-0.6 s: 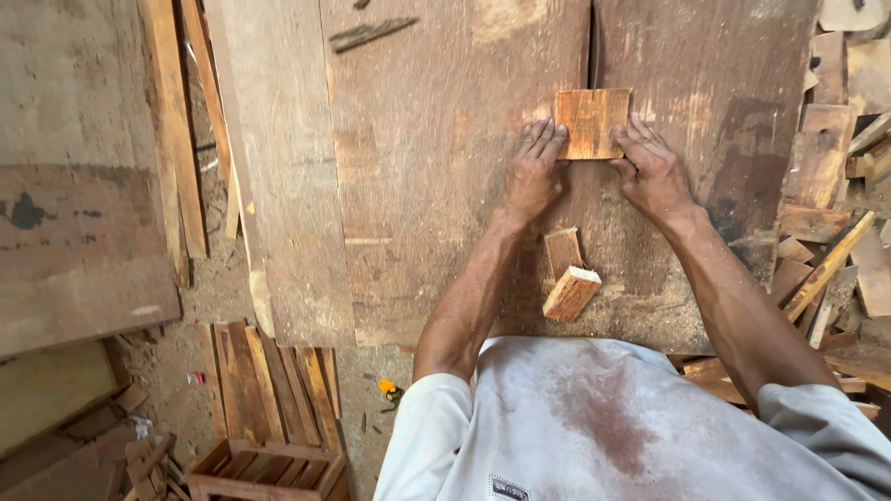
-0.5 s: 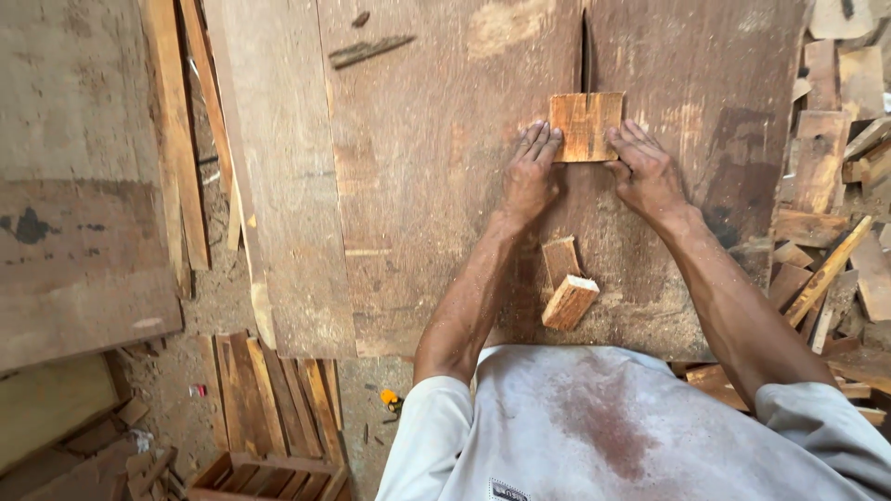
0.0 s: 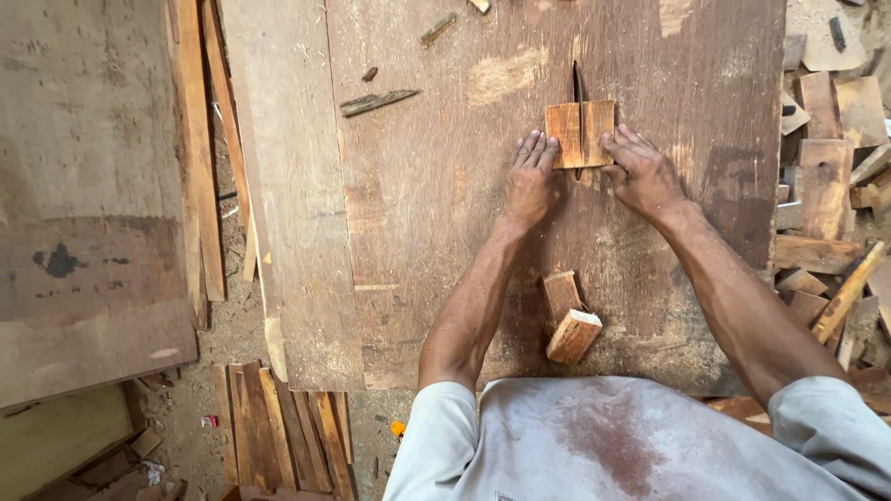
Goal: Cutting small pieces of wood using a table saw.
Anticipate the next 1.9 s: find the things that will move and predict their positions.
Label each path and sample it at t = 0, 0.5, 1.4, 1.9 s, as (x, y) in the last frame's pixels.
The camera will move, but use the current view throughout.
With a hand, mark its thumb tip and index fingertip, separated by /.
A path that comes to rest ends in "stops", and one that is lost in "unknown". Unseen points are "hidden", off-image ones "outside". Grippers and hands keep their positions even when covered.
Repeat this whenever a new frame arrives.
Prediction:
orange-brown wood block: (562, 135) (495, 85) (545, 353) hidden
small flat brown wood piece: (561, 292) (561, 292) (528, 322) hidden
small wood block with pale end: (574, 337) (574, 337) (569, 377) hidden
left hand: (547, 179)/(551, 137) (479, 120)/(475, 112) (548, 380)/(525, 348) (484, 424)/(493, 408)
right hand: (610, 165)/(602, 139) (746, 144)/(752, 148) (547, 365)/(540, 345) (516, 449)/(502, 408)

